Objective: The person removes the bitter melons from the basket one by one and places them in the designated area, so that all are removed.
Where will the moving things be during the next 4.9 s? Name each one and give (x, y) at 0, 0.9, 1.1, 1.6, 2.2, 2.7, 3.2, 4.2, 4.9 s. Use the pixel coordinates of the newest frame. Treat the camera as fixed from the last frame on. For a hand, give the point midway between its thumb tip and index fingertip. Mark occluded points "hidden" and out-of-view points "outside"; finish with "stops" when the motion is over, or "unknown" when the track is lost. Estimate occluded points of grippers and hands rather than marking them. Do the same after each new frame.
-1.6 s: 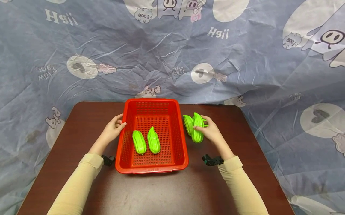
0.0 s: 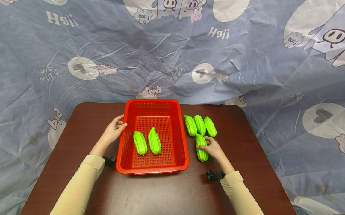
right hand: (205, 142) (205, 142) (205, 142) (206, 132) (196, 119) (180, 116) (164, 123) (156, 134) (155, 138)

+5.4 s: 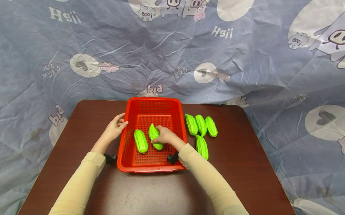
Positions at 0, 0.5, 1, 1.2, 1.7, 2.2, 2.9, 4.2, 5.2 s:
green bitter melon: (156, 137) (157, 129) (167, 120) (173, 119) (188, 121) (201, 125) (211, 136) (209, 148) (208, 149)
right hand: (157, 134) (159, 125) (169, 116) (176, 115) (192, 116) (205, 120) (215, 131) (213, 144) (212, 145)

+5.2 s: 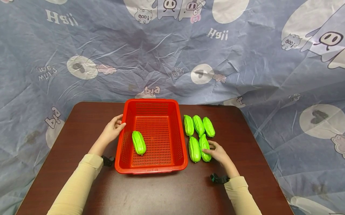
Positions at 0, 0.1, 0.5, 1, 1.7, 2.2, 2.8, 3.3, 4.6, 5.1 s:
right hand: (209, 145) (209, 145) (210, 145) (212, 141) (196, 124) (169, 120) (150, 125) (141, 130) (141, 138) (142, 140)

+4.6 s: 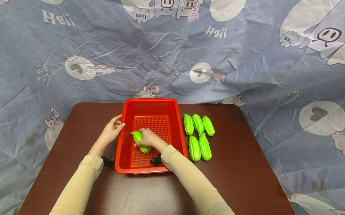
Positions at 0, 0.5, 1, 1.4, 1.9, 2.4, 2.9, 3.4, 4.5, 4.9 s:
green bitter melon: (141, 142) (141, 142) (141, 141) (141, 137) (144, 131) (150, 130) (157, 129) (166, 128) (204, 128) (213, 134)
right hand: (140, 138) (142, 139) (141, 138) (142, 133) (146, 128) (152, 126) (158, 125) (168, 123) (208, 124) (217, 129)

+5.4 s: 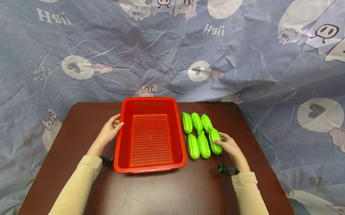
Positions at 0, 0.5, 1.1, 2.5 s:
green bitter melon: (215, 141) (215, 146) stops

